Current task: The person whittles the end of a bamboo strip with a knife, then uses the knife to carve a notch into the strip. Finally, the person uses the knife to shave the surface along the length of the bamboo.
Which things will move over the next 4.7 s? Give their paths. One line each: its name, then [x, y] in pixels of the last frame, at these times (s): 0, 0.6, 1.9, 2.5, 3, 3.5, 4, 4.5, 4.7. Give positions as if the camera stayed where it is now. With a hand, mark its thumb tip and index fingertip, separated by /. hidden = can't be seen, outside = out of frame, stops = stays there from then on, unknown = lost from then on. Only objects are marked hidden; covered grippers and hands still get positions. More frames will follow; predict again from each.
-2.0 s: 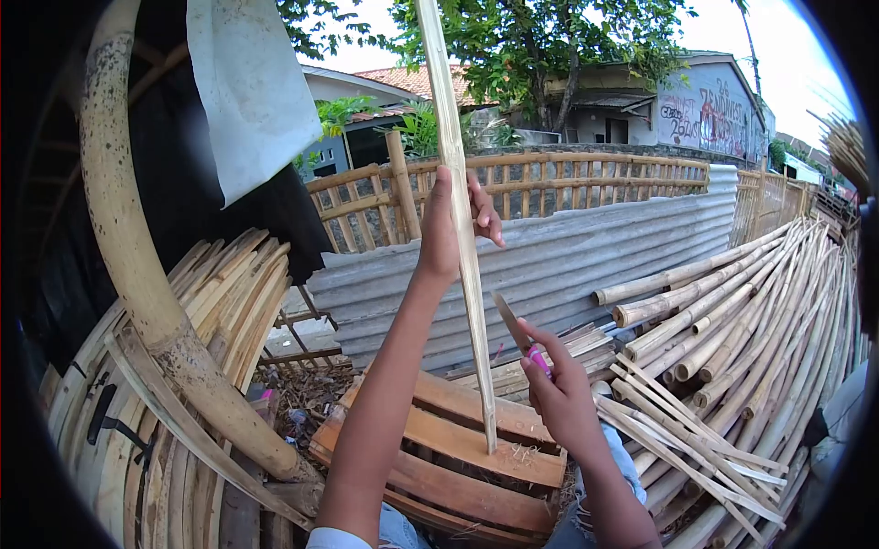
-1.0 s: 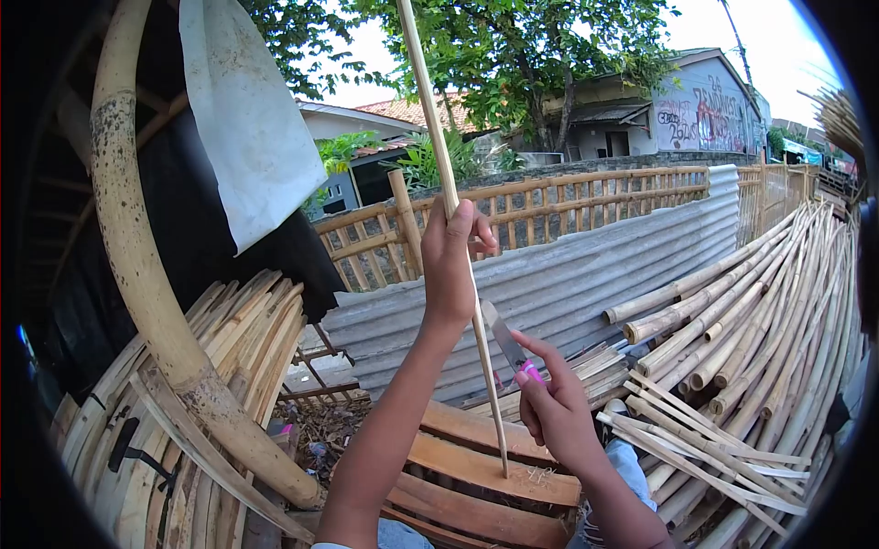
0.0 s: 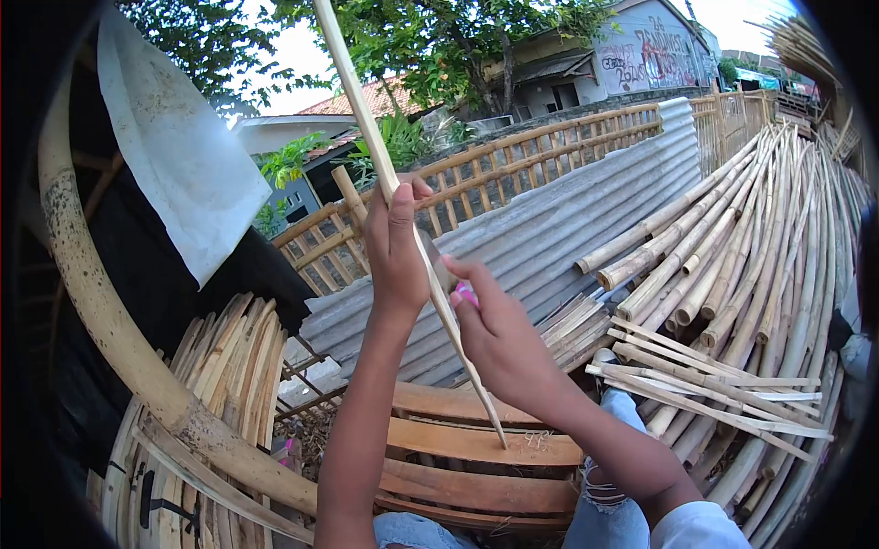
long pale bamboo strip: [409, 231] [393, 228] [399, 206] [392, 209] [390, 213] [392, 217] [390, 228] [397, 256] [402, 250]
pink-handled knife: [456, 285] [455, 276] [462, 317] [468, 339] [454, 313] [460, 334] [493, 407] [491, 405] [503, 428]
left hand: [400, 188]/[419, 197] [370, 185]/[397, 210] [403, 176]/[413, 190] [397, 177]/[407, 189] [390, 180]/[403, 201] [387, 181]/[398, 205] [375, 183]/[387, 205] [371, 187]/[381, 210] [377, 184]/[388, 207]
right hand: [458, 293]/[450, 265] [462, 278]/[447, 265] [462, 325]/[457, 303] [465, 349]/[462, 325] [453, 330]/[451, 309] [460, 348]/[459, 323] [487, 400]/[486, 382] [494, 414]/[494, 397] [500, 440]/[501, 425]

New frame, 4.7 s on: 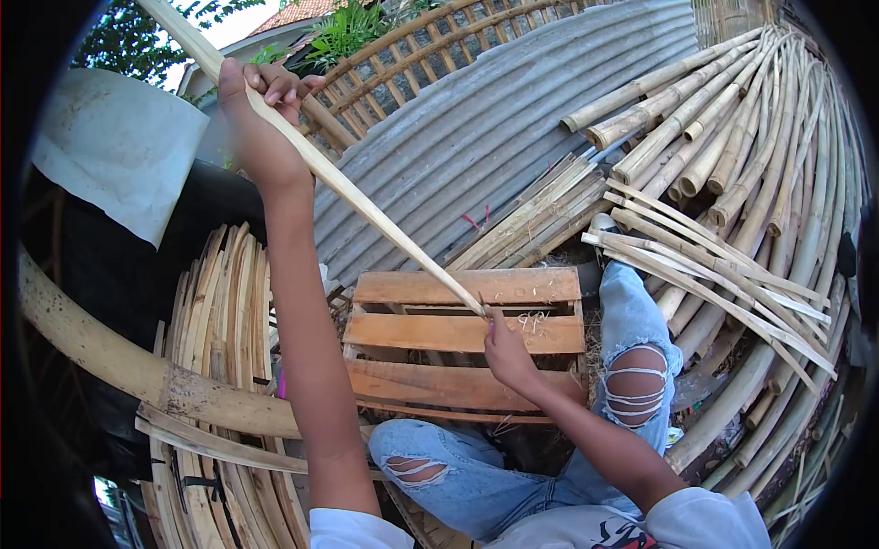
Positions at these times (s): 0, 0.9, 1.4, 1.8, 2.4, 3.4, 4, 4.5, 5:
long pale bamboo strip: [284, 128] [274, 124] [274, 124] [279, 129] [268, 122] [251, 99] [290, 146] [313, 172] [312, 170]
pink-handled knife: [489, 317] [468, 306] [486, 317] [476, 307] [495, 319] [482, 311] [486, 312] [484, 320] [476, 309]
left hand: [227, 62]/[257, 83] [232, 84]/[269, 90] [233, 88]/[273, 100] [226, 91]/[269, 101] [228, 93]/[275, 101] [225, 104]/[281, 106] [279, 124]/[309, 124] [304, 162]/[337, 172] [302, 160]/[338, 171]
right hand: [487, 332]/[486, 314] [469, 322]/[465, 291] [486, 325]/[486, 305] [477, 326]/[475, 303] [494, 327]/[494, 312] [480, 321]/[481, 295] [482, 322]/[483, 299] [483, 328]/[486, 302] [480, 325]/[480, 296]

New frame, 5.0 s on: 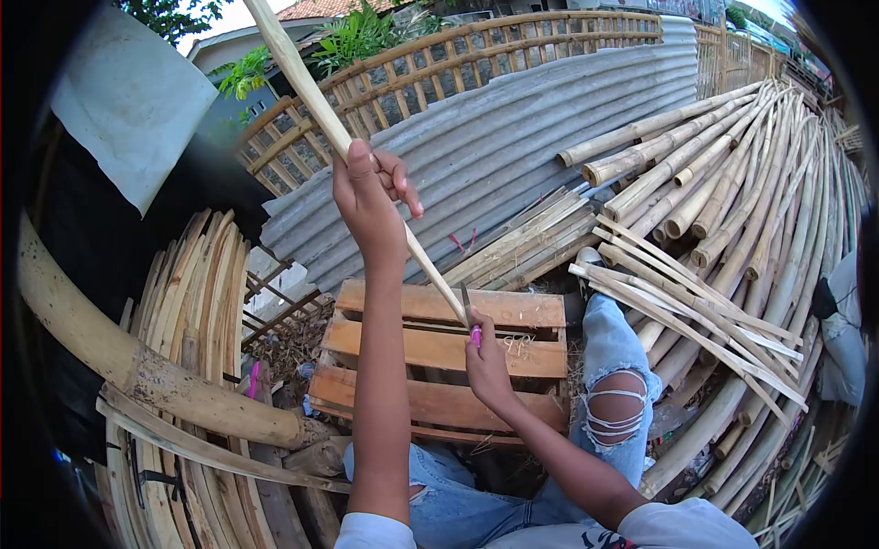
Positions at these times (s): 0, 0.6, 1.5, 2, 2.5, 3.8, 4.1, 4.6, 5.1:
long pale bamboo strip: [350, 154] [380, 182] [384, 188] [383, 187] [380, 188] [385, 199] [384, 195] [380, 196] [378, 190]
pink-handled knife: [472, 325] [477, 329] [486, 333] [493, 339] [502, 313] [500, 310] [497, 310] [503, 313] [496, 306]
right hand: [475, 341]/[478, 312] [475, 348]/[479, 320] [485, 347]/[489, 328] [487, 346]/[502, 323] [479, 326]/[506, 302] [474, 321]/[494, 304] stops

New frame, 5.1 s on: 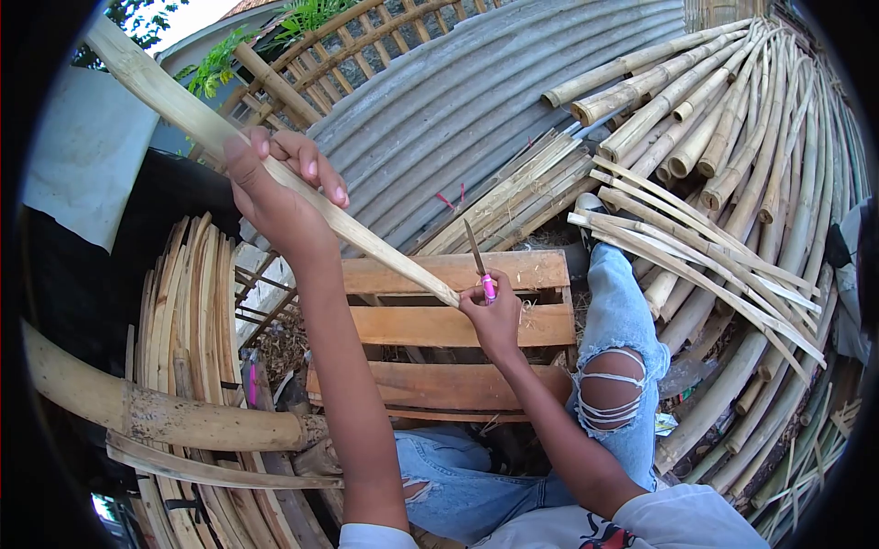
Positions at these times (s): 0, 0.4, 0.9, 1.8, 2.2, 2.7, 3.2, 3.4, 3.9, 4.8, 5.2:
long pale bamboo strip: [286, 178] [273, 173] [257, 187] [268, 184] [276, 180] [283, 184] [323, 212] [311, 205] [311, 199] [308, 179] [303, 184]
pink-handled knife: [485, 274] [497, 281] [495, 278] [489, 279] [477, 278] [526, 285] [488, 285] [478, 281] [538, 279] [489, 282] [517, 282]
left hand: [220, 140]/[274, 149] [216, 146]/[272, 152] [209, 163]/[262, 164] [213, 158]/[268, 160] [218, 150]/[270, 154] [212, 148]/[268, 154] [215, 142]/[265, 148] [214, 144]/[265, 148] [214, 142]/[269, 145] [227, 129]/[277, 135] [221, 134]/[273, 138]
right hand: [465, 297]/[483, 275] [474, 301]/[489, 283] [468, 301]/[488, 276] [467, 302]/[488, 277] [462, 297]/[481, 273] [507, 300]/[526, 286] [466, 302]/[487, 269] [462, 299]/[479, 272] [517, 294]/[540, 275] [467, 303]/[489, 268] [506, 301]/[526, 276]

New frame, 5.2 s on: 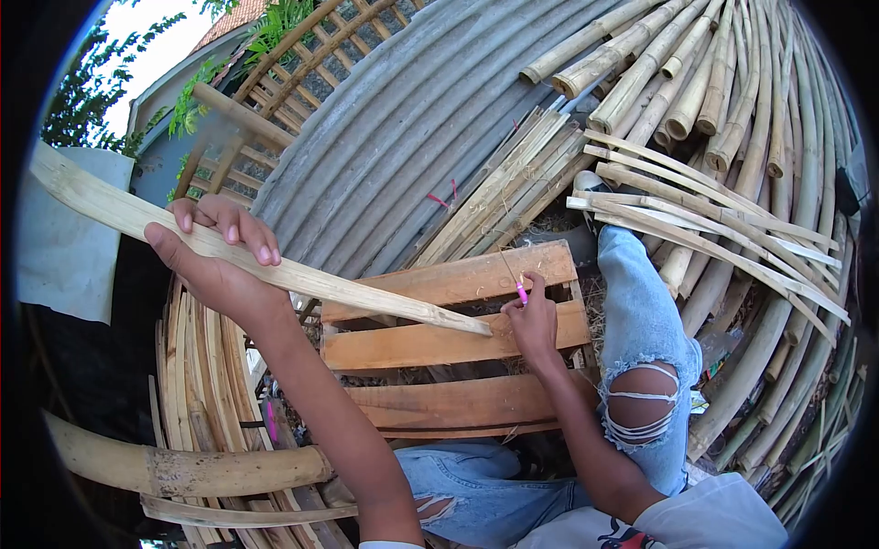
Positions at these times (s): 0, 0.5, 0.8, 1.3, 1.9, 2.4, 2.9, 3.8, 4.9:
long pale bamboo strip: [240, 257] [232, 238] [234, 240] [250, 241] [243, 237] [270, 197] [230, 232] [163, 121] [326, 121]
pink-handled knife: [519, 285] [478, 309] [472, 317] [466, 314] [494, 336] [478, 318] [470, 319] [509, 311] [405, 306]
left hand: [143, 232]/[198, 215] [163, 199]/[217, 193] [169, 190]/[234, 183] [169, 200]/[235, 191] [174, 188]/[236, 184] [333, 241]/[362, 243] [316, 265]/[347, 273] [346, 265]/[356, 254] [422, 316]/[419, 318]
right hand: [510, 308]/[528, 278] [481, 317]/[482, 293] [479, 336]/[479, 310] [476, 340]/[476, 319] [495, 344]/[494, 329] [485, 336]/[482, 318] [476, 332]/[475, 311] [509, 325]/[512, 302] [402, 314]/[434, 279]

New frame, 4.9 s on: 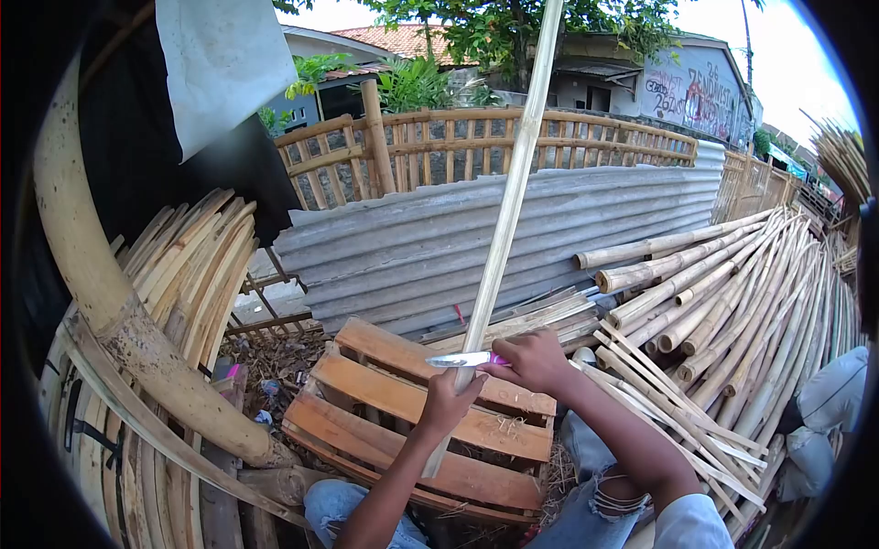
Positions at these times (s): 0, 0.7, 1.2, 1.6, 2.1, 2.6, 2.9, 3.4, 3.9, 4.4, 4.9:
long pale bamboo strip: [508, 220] [520, 250] [519, 230] [529, 209] [510, 219] [533, 228] [529, 255] [537, 283] [457, 339] [435, 292] [402, 321]
pink-handled knife: [483, 360] [491, 371] [518, 297] [503, 310] [555, 179] [597, 113] [583, 243] [570, 273] [510, 337] [477, 323] [473, 338]
left hand: [483, 374]/[473, 376] [489, 387]/[478, 386] [486, 390]/[474, 387] [490, 395]/[479, 397] [483, 393]/[474, 395] [497, 388]/[489, 392] [502, 399]/[493, 403] [508, 462]/[500, 455] [470, 373]/[471, 374] [450, 318]/[451, 329] [427, 360]/[424, 368]
right hand: [484, 363]/[510, 353] [490, 380]/[520, 372] [508, 307]/[536, 311] [499, 317]/[532, 311] [546, 185]/[580, 208] [589, 104]/[606, 146] [562, 244]/[559, 254] [543, 293]/[560, 299] [510, 338]/[513, 356] [469, 336]/[495, 334] [464, 352]/[494, 351]

